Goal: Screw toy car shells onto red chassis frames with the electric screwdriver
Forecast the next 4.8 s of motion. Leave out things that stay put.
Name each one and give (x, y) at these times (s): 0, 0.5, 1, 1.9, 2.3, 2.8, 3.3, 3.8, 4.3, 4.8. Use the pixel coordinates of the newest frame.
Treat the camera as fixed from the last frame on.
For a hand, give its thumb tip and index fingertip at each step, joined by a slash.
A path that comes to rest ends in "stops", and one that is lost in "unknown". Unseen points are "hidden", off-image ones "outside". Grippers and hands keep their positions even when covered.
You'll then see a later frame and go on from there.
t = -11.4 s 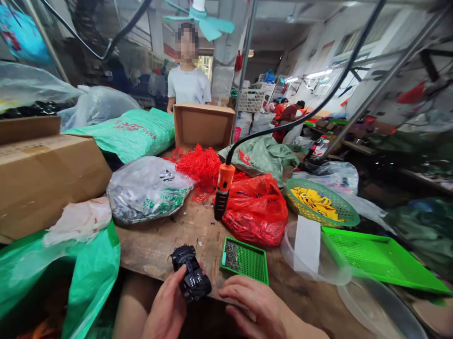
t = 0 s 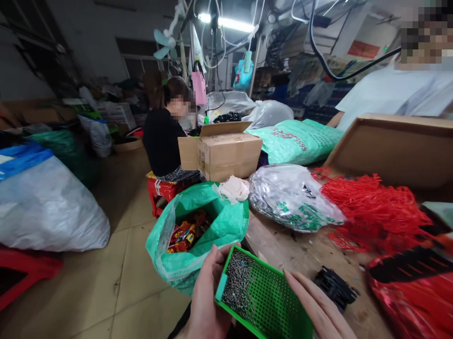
small green tray of screws: (263, 298) (262, 304) (270, 316) outside outside (267, 314) (244, 307) (272, 327) (271, 337) (275, 337)
left hand: (221, 244)/(237, 249) (227, 249)/(239, 249) (236, 258)/(249, 262) (260, 277)/(269, 263) (259, 282)/(271, 269) (234, 256)/(247, 254) (216, 255)/(222, 255) (253, 267)/(256, 265) (253, 272)/(252, 267) (259, 273)/(265, 277)

